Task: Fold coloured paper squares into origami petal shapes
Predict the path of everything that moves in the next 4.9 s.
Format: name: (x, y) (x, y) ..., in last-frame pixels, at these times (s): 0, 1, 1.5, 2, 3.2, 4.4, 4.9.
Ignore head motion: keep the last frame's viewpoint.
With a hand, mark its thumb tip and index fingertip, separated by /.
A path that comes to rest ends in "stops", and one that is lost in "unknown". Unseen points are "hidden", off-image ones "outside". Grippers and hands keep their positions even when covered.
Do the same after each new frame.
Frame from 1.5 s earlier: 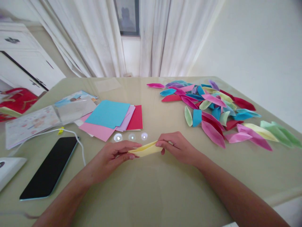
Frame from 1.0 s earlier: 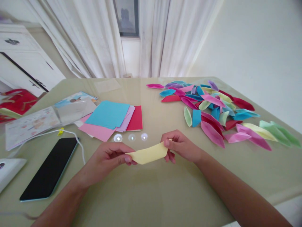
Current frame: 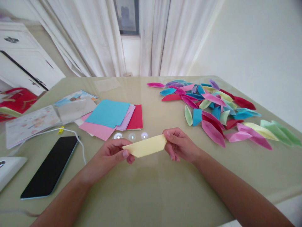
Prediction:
yellow origami petal: (146, 146) (139, 133) (186, 96) hidden (230, 99) stops
left hand: (131, 150)/(136, 151) (132, 140)/(128, 123) (131, 138)/(131, 129) (137, 143)/(139, 131) (129, 132)/(126, 122) (125, 126)/(125, 124) (125, 125)/(126, 124)
right hand: (164, 132)/(166, 146) (159, 137)/(152, 136) (195, 106)/(194, 101) unknown

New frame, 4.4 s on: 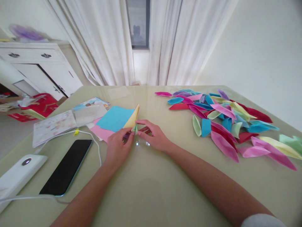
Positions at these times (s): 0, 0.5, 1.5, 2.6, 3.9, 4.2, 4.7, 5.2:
pink paper square: hidden hidden hidden (146, 122) (148, 123) (165, 155) (156, 140) (158, 149)
left hand: (134, 133)/(134, 131) (134, 132)/(135, 131) (132, 133)/(133, 132) (141, 142)/(141, 145) (149, 147)/(145, 143) (147, 151)/(144, 130) (147, 151)/(151, 149) (152, 156)/(151, 152)
right hand: (138, 133)/(134, 123) (137, 134)/(135, 126) (136, 135)/(134, 129) (147, 132)/(146, 132) (165, 111)/(167, 113) (173, 137)/(173, 142) (175, 145)/(170, 135) (174, 147)/(171, 147)

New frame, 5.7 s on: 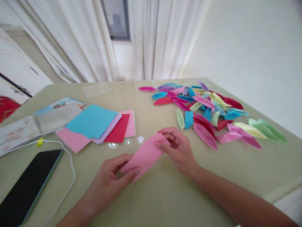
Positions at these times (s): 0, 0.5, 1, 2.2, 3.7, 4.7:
pink paper square: (145, 156) (143, 193) (144, 199) (148, 194) (140, 190) (148, 150)
left hand: (140, 168)/(141, 156) (143, 171)/(143, 177) (140, 170)/(145, 171) (134, 164)/(137, 170) (129, 155)/(129, 160) (139, 161)/(142, 153)
right hand: (156, 144)/(159, 132) (147, 166)/(146, 149) (149, 173)/(146, 158) (151, 152)/(152, 160) (145, 175)/(156, 187) (152, 148)/(152, 144)

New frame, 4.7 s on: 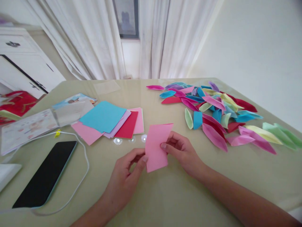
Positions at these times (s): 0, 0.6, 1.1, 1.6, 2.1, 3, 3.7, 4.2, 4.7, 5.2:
pink paper square: (157, 147) (155, 151) (155, 150) (154, 149) (155, 152) (147, 146) (147, 146) (150, 145) stops
left hand: (148, 157)/(151, 150) (145, 158)/(147, 159) (145, 158)/(147, 158) (144, 156)/(146, 157) (144, 156)/(147, 157) (138, 164)/(149, 149) (144, 165)/(150, 160) (144, 159)/(147, 155) (143, 154)/(144, 153) (138, 155)/(143, 148)
right hand: (161, 145)/(161, 142) (163, 148)/(162, 128) (165, 147)/(163, 126) (165, 145)/(164, 126) (166, 146)/(168, 139) (164, 161)/(157, 160) (162, 165)/(158, 166) (162, 157)/(164, 160) (158, 156)/(162, 155) (158, 151)/(161, 151)

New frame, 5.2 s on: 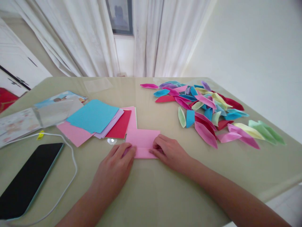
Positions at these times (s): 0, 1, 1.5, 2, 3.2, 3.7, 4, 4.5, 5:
pink paper square: (143, 144) (143, 144) (142, 144) (143, 142) (145, 144) (154, 165) (148, 161) (145, 157) (145, 150)
left hand: (131, 155)/(136, 148) (124, 164)/(137, 152) (127, 172)/(142, 154) (138, 170)/(144, 156) (128, 149)/(124, 152) (146, 182)/(149, 173) (143, 178)/(150, 163) (137, 165)/(142, 152) (137, 162)/(140, 156)
right hand: (152, 150)/(155, 149) (153, 148)/(156, 149) (153, 148)/(156, 149) (154, 158)/(148, 152) (151, 166)/(155, 169) (153, 152)/(153, 148) (151, 168)/(142, 151) (153, 180)/(140, 153) (155, 165)/(148, 157)

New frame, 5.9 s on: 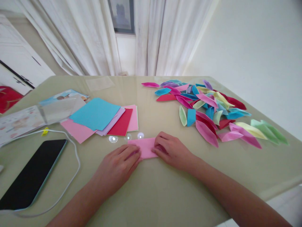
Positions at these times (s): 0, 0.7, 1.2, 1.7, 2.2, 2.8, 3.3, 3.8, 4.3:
left hand: (139, 158)/(142, 154) (137, 158)/(141, 153) (143, 166)/(143, 154) (147, 171)/(144, 156) (145, 170)/(145, 155) (143, 171)/(146, 155) (146, 172)/(145, 155) (137, 158)/(142, 155) (138, 151)/(138, 148)
right hand: (154, 149)/(156, 150) (160, 143)/(164, 146) (156, 145)/(159, 144) (156, 157)/(151, 152) (153, 169)/(146, 156) (153, 175)/(145, 158) (162, 168)/(162, 157) (151, 159)/(156, 148) (153, 148)/(156, 145)

